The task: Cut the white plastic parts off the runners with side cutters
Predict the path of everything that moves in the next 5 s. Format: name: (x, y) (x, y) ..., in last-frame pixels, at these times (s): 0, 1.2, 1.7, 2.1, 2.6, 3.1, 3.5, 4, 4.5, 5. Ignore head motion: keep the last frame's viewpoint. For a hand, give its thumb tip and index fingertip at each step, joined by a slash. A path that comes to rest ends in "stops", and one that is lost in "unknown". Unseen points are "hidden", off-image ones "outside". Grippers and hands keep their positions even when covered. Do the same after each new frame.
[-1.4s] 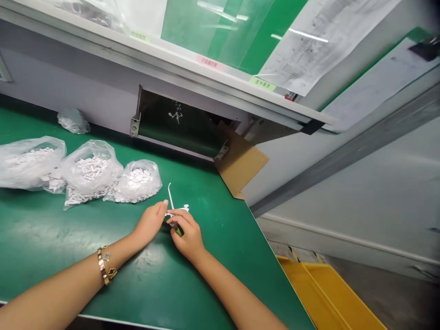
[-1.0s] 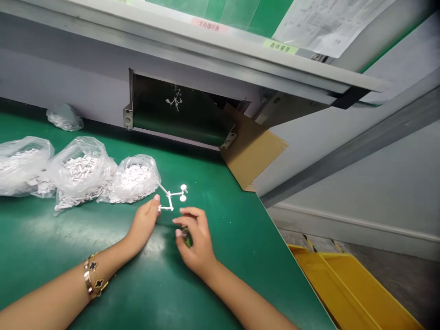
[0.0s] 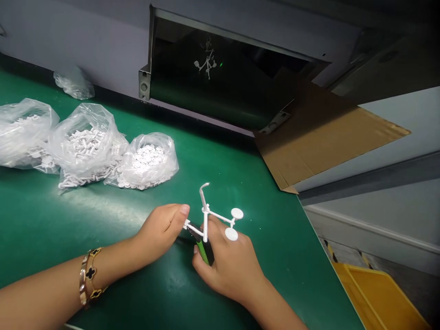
green-handled side cutters: (201, 247) (212, 235) (220, 238) (213, 234) (228, 187) (235, 197) (221, 224) (200, 228) (199, 232) (199, 233)
white plastic runner: (208, 215) (218, 175) (218, 175) (218, 175) (220, 178) (222, 188) (205, 213) (192, 194) (200, 202) (201, 206)
handful of small white plastic parts: hidden (188, 224) (193, 236) (193, 236) (186, 218) hidden hidden hidden hidden hidden
left hand: (187, 205)/(175, 226) (192, 206)/(181, 228) (199, 218)/(189, 243) (200, 219)/(190, 240) (192, 203)/(193, 218) (183, 199)/(183, 211) (191, 207)/(182, 224) (183, 195)/(179, 215) (188, 199)/(179, 220) (191, 201)/(180, 221)
right hand: (201, 245)/(201, 237) (204, 236)/(200, 238) (197, 234)/(198, 241) (200, 232)/(200, 235) (226, 192)/(219, 184) (218, 200)/(216, 200) (200, 226)/(202, 226) (195, 231)/(201, 229) stops

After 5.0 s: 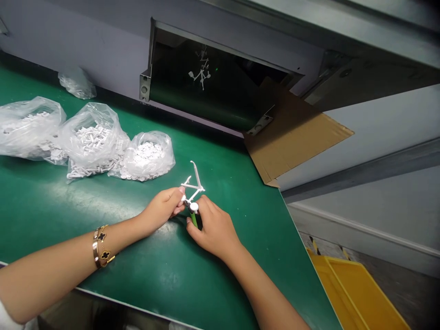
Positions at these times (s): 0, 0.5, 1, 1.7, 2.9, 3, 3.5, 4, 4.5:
green-handled side cutters: (194, 216) (195, 215) (204, 205) (218, 217) (198, 216) (198, 216) (197, 217) (195, 214) (212, 209)
white plastic runner: (195, 188) (195, 192) (196, 203) (197, 209) (190, 217) (191, 217) (190, 218) (182, 212) (176, 235)
left hand: (187, 187)/(178, 204) (187, 189)/(177, 205) (182, 185)/(175, 201) (176, 181)/(177, 194) (188, 190)/(176, 208) (188, 190)/(176, 209) (189, 191)/(177, 210) (189, 189)/(176, 208) (183, 187)/(177, 203)
right hand: (191, 218)/(193, 215) (195, 216)/(195, 216) (207, 211)/(204, 212) (204, 220)/(207, 226) (195, 220)/(199, 218) (194, 219)/(199, 218) (195, 221)/(197, 219) (194, 220)/(194, 218) (203, 210)/(198, 204)

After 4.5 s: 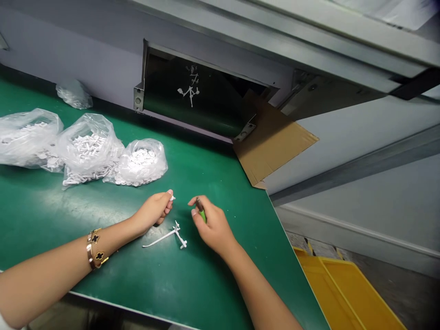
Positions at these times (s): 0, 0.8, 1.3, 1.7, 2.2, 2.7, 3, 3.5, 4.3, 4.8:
green-handled side cutters: (201, 210) (179, 221) (178, 220) (178, 219) (179, 219) (183, 216) (179, 236) (173, 223) (196, 180) (180, 121)
white plastic runner: (171, 235) (171, 235) (171, 235) (171, 235) (171, 235) (169, 227) (131, 223) hidden hidden hidden
white plastic runner: (190, 93) (190, 93) (190, 93) (190, 93) (190, 93) (190, 93) (190, 93) (190, 93) (190, 93) (183, 104)
handful of small white plastic parts: (172, 198) (135, 167) (108, 144) (137, 146) hidden hidden hidden hidden hidden hidden
left hand: (175, 191)/(169, 205) (90, 121)/(82, 138) (113, 144)/(122, 131) (141, 135)/(145, 134) (40, 96)/(42, 90) (131, 197)/(134, 186) (112, 230)/(112, 226) outside (173, 193)/(170, 198) (175, 188)/(172, 192)
right hand: (193, 211)/(188, 206) (178, 225)/(177, 227) (178, 225)/(177, 226) (178, 225)/(176, 226) (178, 224)/(177, 225) (177, 219)/(178, 223) (168, 238)/(163, 215) (166, 224)/(162, 217) (190, 182)/(186, 175) (173, 120)/(176, 118)

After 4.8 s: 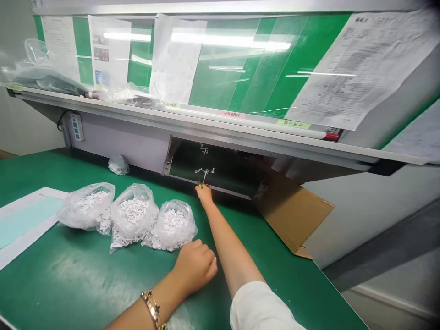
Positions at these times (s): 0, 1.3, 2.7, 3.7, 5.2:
green-handled side cutters: (201, 185) (223, 272) (216, 309) (224, 301) (237, 273)
white plastic runner: (205, 174) (207, 253) (221, 277) (216, 260) (226, 256)
handful of small white plastic parts: hidden hidden hidden (202, 278) (194, 268)
left hand: (210, 258)/(207, 262) (192, 249)/(186, 250) (203, 264)/(196, 283) (203, 262)/(196, 283) (199, 257)/(203, 275)
right hand: (195, 184)/(197, 182) (223, 285)/(213, 282) (214, 311)/(214, 298) (224, 311)/(221, 310) (229, 271)/(227, 275)

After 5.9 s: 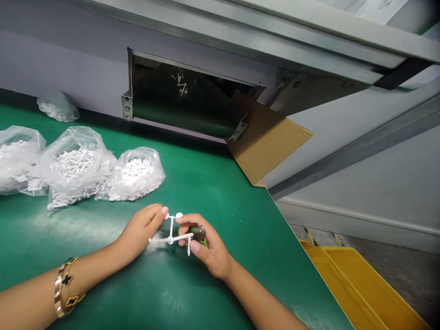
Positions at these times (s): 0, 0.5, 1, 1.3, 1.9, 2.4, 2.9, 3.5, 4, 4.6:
green-handled side cutters: (199, 236) (182, 234) (181, 235) (179, 233) (202, 207) (180, 249) (198, 230) (176, 245) (181, 232) (182, 231)
white plastic runner: (173, 235) (171, 238) (172, 238) (171, 235) (167, 268) (164, 258) (174, 196) (171, 204) (175, 200) (177, 203)
left hand: (167, 207)/(157, 225) (166, 208)/(158, 227) (168, 210)/(158, 227) (170, 210)/(161, 229) (167, 202)/(160, 220) (162, 207)/(166, 206) (173, 212)/(172, 228) (168, 208)/(165, 224) (164, 206)/(160, 225) (168, 210)/(163, 227)
right hand: (189, 240)/(182, 231) (182, 238)/(182, 233) (182, 240)/(181, 236) (183, 239)/(182, 237) (195, 210)/(193, 212) (178, 251)/(172, 251) (183, 229)/(178, 202) (179, 245)/(164, 214) (183, 233)/(182, 234) (185, 233)/(183, 233)

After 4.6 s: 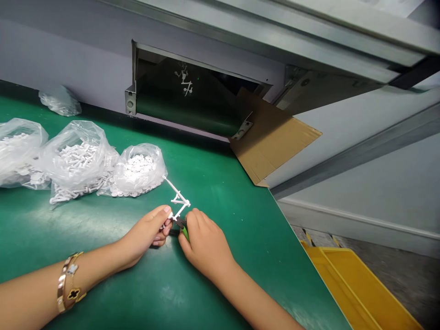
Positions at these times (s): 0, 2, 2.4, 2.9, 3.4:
green-handled side cutters: (184, 228) (177, 228) (175, 229) (174, 234) (193, 202)
white plastic runner: (180, 200) (159, 214) (159, 214) (159, 214) (164, 213)
left hand: (171, 207)/(166, 224) (56, 128)/(72, 128) (77, 139)/(84, 133) (12, 138)/outside (150, 214)/(144, 207)
right hand: (187, 230)/(185, 230) (179, 232)/(174, 230) (179, 232)/(174, 231) (180, 234)/(173, 233) (192, 208)/(189, 205)

